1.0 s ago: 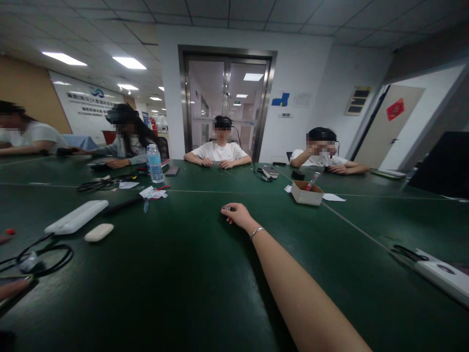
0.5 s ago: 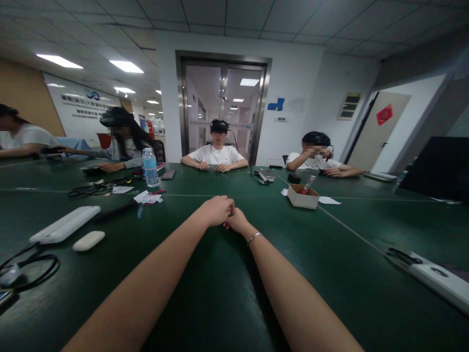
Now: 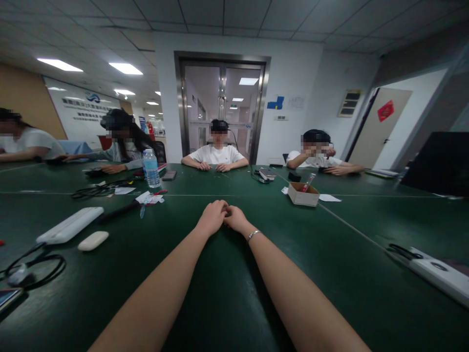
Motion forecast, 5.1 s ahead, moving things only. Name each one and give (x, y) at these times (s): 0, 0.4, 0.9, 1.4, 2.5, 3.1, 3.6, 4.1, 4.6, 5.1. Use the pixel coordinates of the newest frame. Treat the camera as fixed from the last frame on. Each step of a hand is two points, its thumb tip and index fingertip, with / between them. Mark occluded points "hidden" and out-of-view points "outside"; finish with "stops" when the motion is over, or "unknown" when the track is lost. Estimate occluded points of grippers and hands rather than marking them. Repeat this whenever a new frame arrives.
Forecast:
left hand: (226, 211)/(228, 207) (225, 210)/(223, 210) (221, 214)/(221, 211) (220, 212)/(218, 213) (222, 207)/(224, 206) (218, 207)/(220, 205) stops
right hand: (222, 219)/(220, 214) (219, 217)/(218, 214) (226, 216)/(222, 211) (225, 216)/(221, 209) (228, 203)/(229, 209) (223, 205)/(223, 209) stops

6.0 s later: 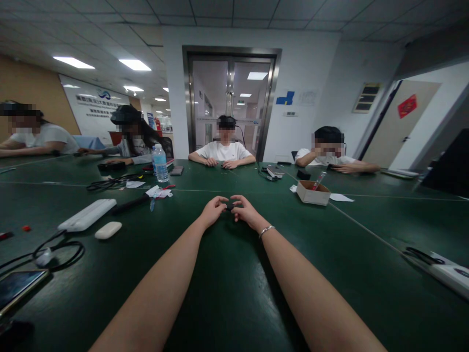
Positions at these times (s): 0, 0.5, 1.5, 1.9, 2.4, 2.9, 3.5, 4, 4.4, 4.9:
left hand: (226, 206)/(228, 202) (226, 206)/(228, 202) (226, 206)/(229, 203) (228, 206)/(230, 204) (228, 206)/(230, 207) (230, 207)/(225, 216) (227, 205)/(227, 207) (227, 207)/(228, 206) stops
right hand: (230, 209)/(232, 199) (230, 206)/(232, 203) (230, 212)/(229, 205) (231, 209)/(229, 205) (229, 216)/(227, 213) (228, 219)/(228, 213) (229, 215)/(226, 211) stops

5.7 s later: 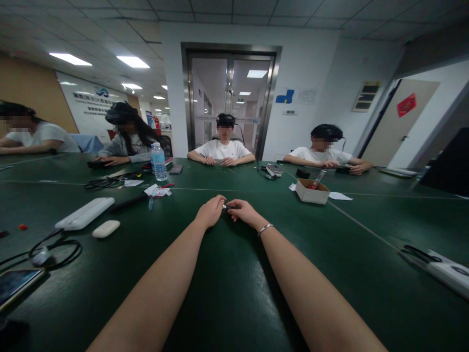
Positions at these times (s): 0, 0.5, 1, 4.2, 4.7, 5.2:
left hand: (223, 201)/(226, 202) (224, 201)/(224, 204) (224, 203)/(225, 204) (231, 209)/(231, 208) (229, 210)/(228, 206) (228, 205)/(228, 204)

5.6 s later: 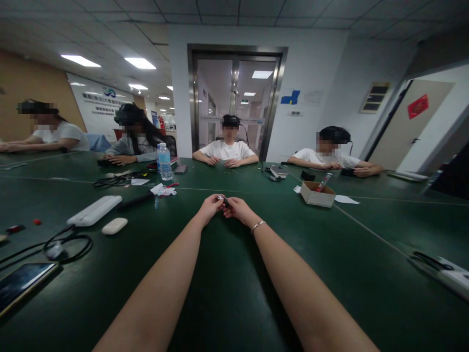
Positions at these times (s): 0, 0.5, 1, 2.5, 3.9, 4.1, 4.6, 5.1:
left hand: (224, 201)/(224, 198) (225, 206)/(225, 206) (223, 199)/(222, 207) (223, 198)/(220, 212) (222, 198)/(220, 211) (224, 200)/(222, 209) (228, 207)/(225, 201) (224, 201)/(224, 199)

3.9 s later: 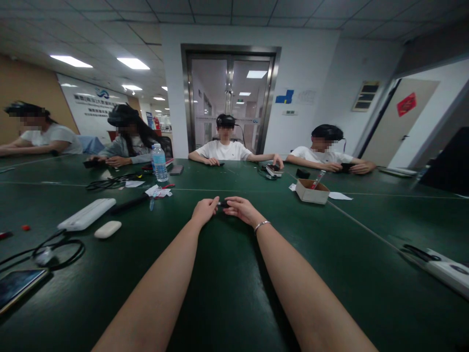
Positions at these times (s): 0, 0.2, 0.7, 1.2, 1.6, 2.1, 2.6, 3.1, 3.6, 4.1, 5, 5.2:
left hand: (218, 197)/(216, 210) (220, 199)/(219, 209) (224, 206)/(222, 200) (220, 200)/(221, 198) (221, 200)/(221, 198) (222, 201)/(223, 200) (220, 201)/(222, 200) (220, 200)/(222, 201) (222, 204)/(223, 199) stops

